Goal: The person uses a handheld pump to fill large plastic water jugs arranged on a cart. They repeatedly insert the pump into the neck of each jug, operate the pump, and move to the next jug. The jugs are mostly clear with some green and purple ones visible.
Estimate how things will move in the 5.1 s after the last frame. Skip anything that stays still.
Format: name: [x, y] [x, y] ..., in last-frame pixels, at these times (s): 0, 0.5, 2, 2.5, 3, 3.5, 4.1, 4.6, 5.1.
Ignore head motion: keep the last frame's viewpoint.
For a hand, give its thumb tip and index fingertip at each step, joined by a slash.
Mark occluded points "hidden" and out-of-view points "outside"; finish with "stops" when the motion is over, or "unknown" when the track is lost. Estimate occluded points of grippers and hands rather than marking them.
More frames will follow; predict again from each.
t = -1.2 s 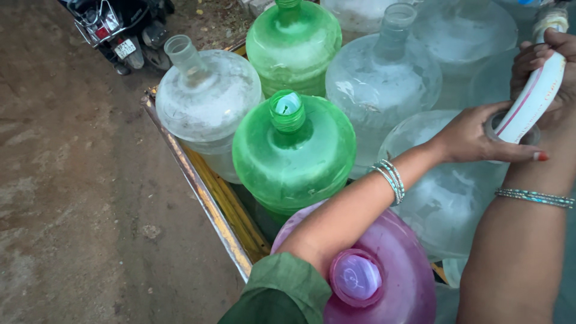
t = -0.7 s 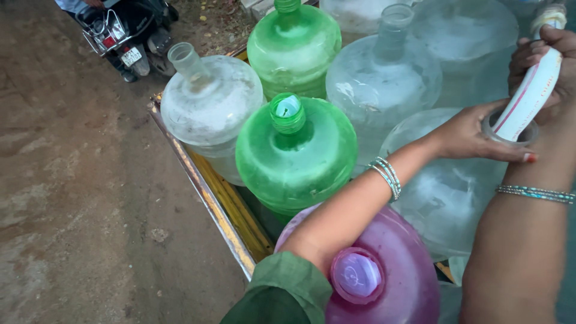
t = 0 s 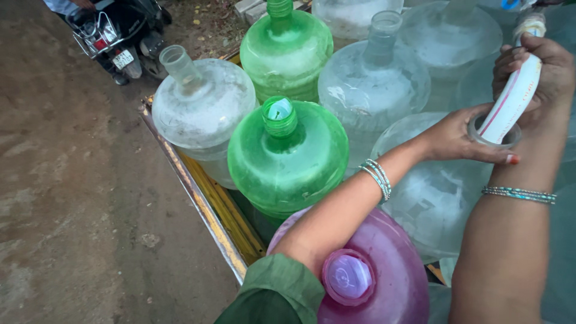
white hose with pink stripe: [514, 98] [506, 101] hidden [510, 104] [501, 102] [505, 101] [511, 105] [508, 108] [501, 108]
left hand: [505, 162]/[514, 123] [496, 162]/[500, 116] [502, 156]/[510, 121] [501, 142]/[509, 125] [495, 141]/[509, 120] [496, 142]/[498, 123] [500, 151]/[492, 109] [501, 153]/[489, 107] [494, 152]/[480, 114]

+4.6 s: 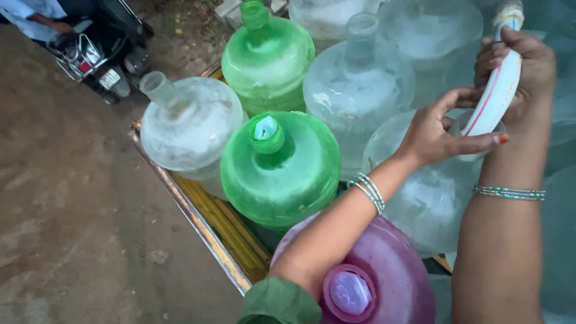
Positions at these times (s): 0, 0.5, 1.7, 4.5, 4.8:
white hose with pink stripe: [497, 93] [489, 94] [508, 93] [497, 114] [499, 106]
left hand: [492, 143]/[477, 96] [486, 142]/[469, 103] [504, 142]/[493, 109] [499, 136]/[479, 77] [504, 140]/[491, 85]
right hand: [509, 32]/[498, 46] [504, 30]/[489, 43] [508, 44]/[497, 41] [493, 42]/[496, 43] [492, 42]/[502, 42]

